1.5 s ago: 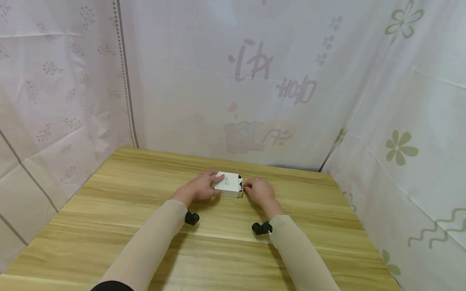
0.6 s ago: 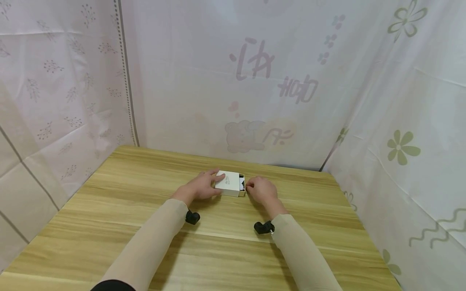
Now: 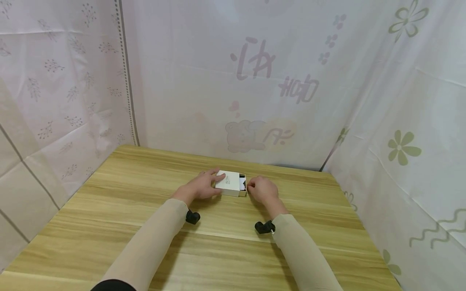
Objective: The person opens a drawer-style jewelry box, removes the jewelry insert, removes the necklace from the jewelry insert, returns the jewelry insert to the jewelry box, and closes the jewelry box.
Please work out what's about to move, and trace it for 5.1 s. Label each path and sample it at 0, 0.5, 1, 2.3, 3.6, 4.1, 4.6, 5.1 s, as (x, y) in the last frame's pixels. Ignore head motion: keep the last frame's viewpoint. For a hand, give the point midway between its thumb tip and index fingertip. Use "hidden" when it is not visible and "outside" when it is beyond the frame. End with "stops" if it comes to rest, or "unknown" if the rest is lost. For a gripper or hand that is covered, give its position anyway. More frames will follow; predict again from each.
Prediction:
right hand: (256, 188) (258, 188) (261, 189) (264, 189) (266, 189) stops

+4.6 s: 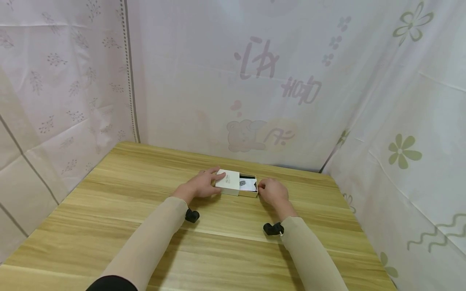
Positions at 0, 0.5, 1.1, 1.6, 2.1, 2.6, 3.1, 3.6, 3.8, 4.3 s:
small white jewelry insert pouch: (248, 184) (248, 184) (248, 184) (248, 184) (248, 184) (249, 185) (250, 183) (253, 179) (254, 178) (253, 170)
thin silver necklace: (242, 183) (242, 183) (242, 183) (242, 183) (244, 183) (244, 184) (245, 183) (249, 180) (250, 178) (248, 170)
right hand: (267, 189) (268, 189) (272, 187) (265, 178) (262, 180) (261, 183) (264, 183) (265, 176) (267, 174) (265, 167)

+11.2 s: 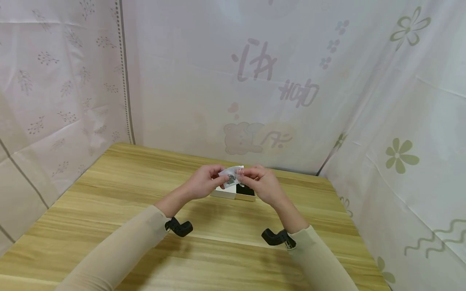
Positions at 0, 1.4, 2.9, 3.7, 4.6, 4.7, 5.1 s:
thin silver necklace: (232, 179) (233, 180) (235, 179) (239, 177) (246, 173) (249, 170) (261, 171)
right hand: (245, 176) (244, 180) (249, 180) (257, 172) (264, 163) (267, 161) (275, 153)

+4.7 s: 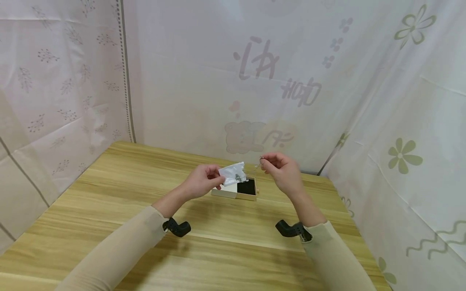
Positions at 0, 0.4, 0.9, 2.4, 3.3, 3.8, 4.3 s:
thin silver necklace: (250, 170) (263, 171) (269, 167) (298, 176) (307, 188) (305, 190) (301, 195)
right hand: (268, 161) (277, 153) (286, 150) (316, 158) (322, 173) (317, 178) (312, 184)

